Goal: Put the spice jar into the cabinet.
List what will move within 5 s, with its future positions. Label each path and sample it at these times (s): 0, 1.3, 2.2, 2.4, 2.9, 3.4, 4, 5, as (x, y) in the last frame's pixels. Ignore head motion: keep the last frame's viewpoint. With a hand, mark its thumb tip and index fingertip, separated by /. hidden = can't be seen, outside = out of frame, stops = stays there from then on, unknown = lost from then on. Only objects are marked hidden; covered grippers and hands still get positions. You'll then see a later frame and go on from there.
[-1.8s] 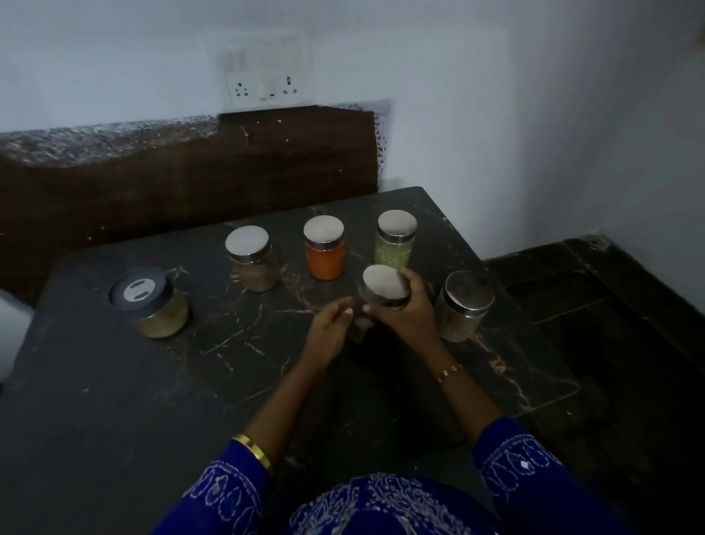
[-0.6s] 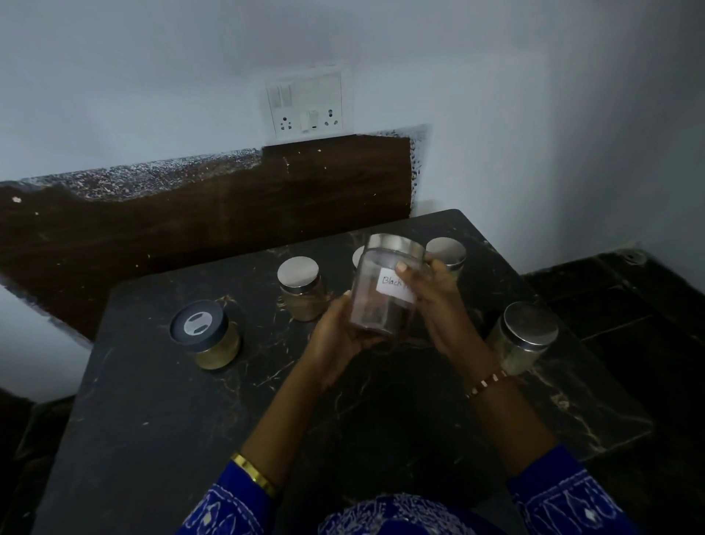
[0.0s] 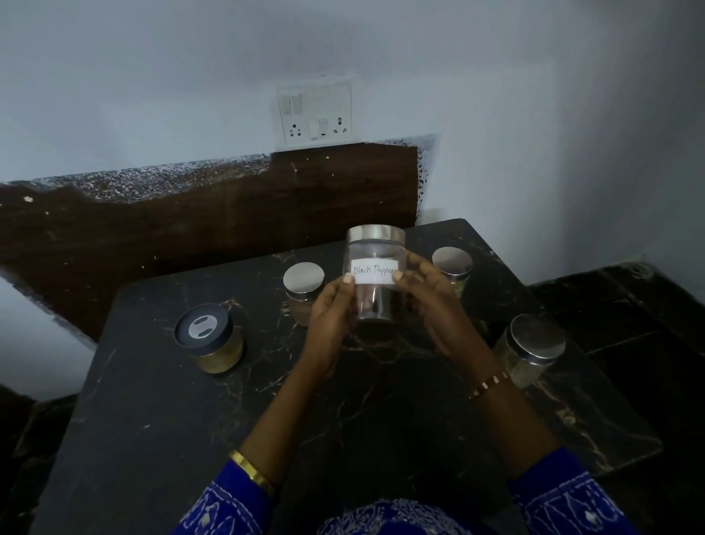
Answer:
steel-lidded black pepper jar: (374, 274) outside outside outside outside outside stops
right hand: (392, 276)/(394, 252) outside outside outside outside outside outside (532, 360)/(565, 336)

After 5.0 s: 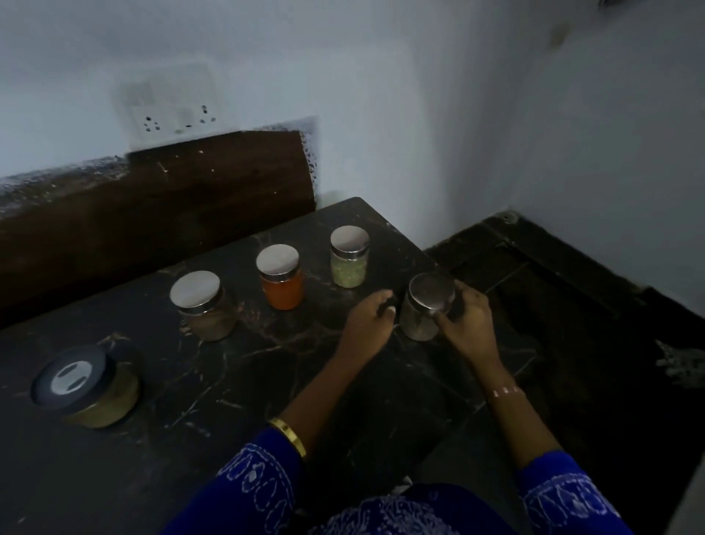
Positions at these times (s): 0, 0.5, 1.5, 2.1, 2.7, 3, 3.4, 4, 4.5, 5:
steel-lidded jar of dark brown spice: (425, 307) (424, 301) (398, 253) (344, 232) outside hidden hidden outside outside outside
left hand: (391, 307)/(390, 287) (407, 307)/(407, 295) (393, 268)/(379, 262) (340, 238)/(318, 222) outside unknown
right hand: (430, 312)/(451, 284) (414, 314)/(438, 270) (409, 243)/(401, 234) (351, 220)/(340, 204) outside unknown

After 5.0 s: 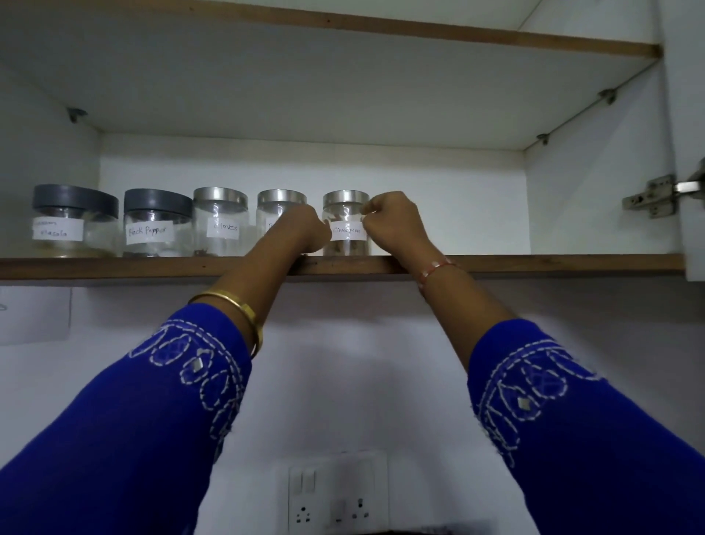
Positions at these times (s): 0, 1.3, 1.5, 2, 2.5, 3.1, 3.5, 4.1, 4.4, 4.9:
steel-lidded jar of green fennel: outside outside outside outside outside outside outside outside outside (475, 465)
left hand: (316, 224)/(312, 233) outside outside outside outside outside outside outside outside (409, 443)/(425, 409)
right hand: (376, 220)/(368, 219) outside outside outside outside outside outside outside outside (463, 438)/(454, 379)

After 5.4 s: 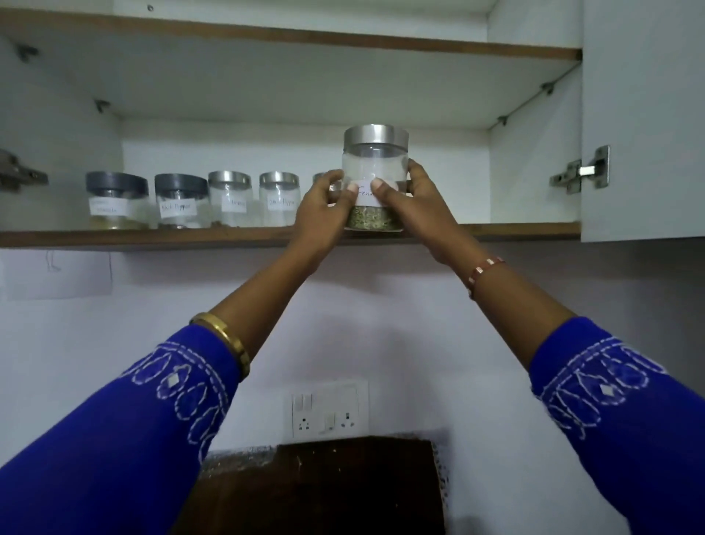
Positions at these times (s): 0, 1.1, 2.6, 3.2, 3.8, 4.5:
steel-lidded jar of green fennel: (374, 179) (383, 196) stops
left hand: (354, 180)/(345, 170) (362, 214)/(359, 209) (358, 422)/(350, 384) outside outside outside
right hand: (371, 179)/(386, 158) (402, 214)/(406, 204) (386, 427)/(391, 384) outside outside outside

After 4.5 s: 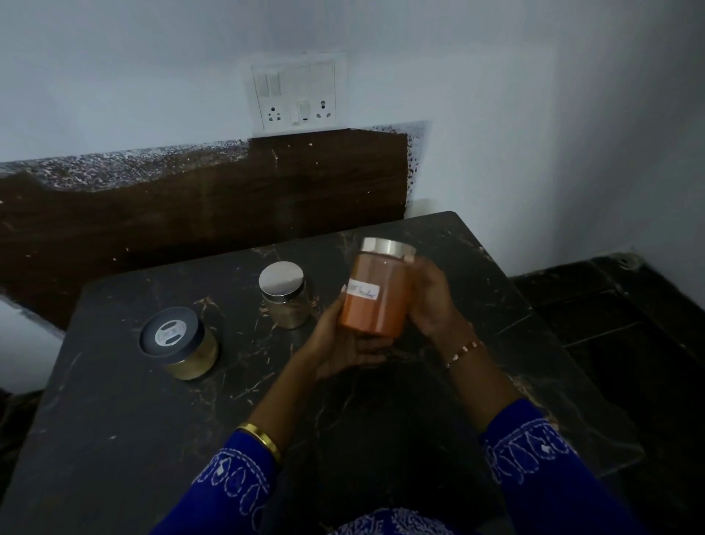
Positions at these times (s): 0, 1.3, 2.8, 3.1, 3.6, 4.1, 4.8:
steel-lidded jar of red chilli powder: (379, 288) (374, 193) outside outside outside outside outside
left hand: (346, 290)/(375, 299) (355, 199)/(361, 189) outside outside outside outside (286, 163)/(285, 136)
right hand: (400, 251)/(385, 251) (399, 180)/(402, 155) outside outside outside outside (342, 195)/(346, 157)

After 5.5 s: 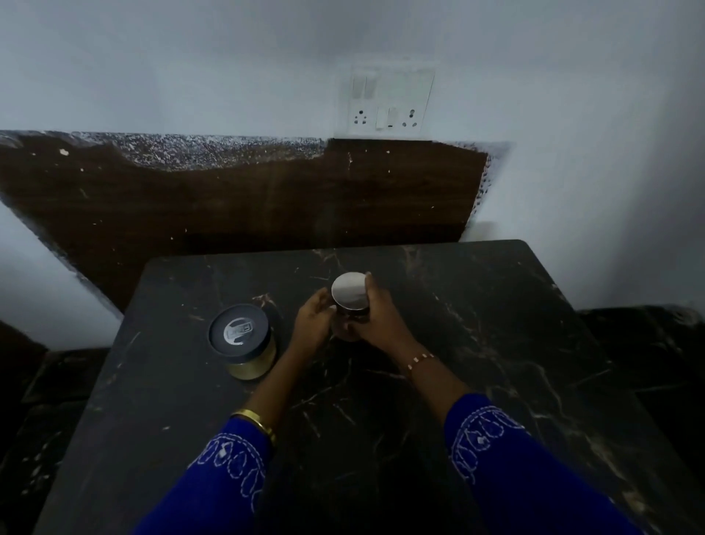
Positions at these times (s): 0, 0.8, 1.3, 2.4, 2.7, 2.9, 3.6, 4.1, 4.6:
steel-lidded jar of light brown cinnamon powder: (350, 307) (457, 306) (552, 300) outside hidden hidden outside outside outside
left hand: (332, 308)/(329, 288) (420, 296)/(441, 300) (510, 318)/(512, 305) outside/(691, 89) outside unknown
right hand: (338, 326)/(368, 272) (483, 273)/(471, 265) (566, 285)/(553, 286) outside outside unknown

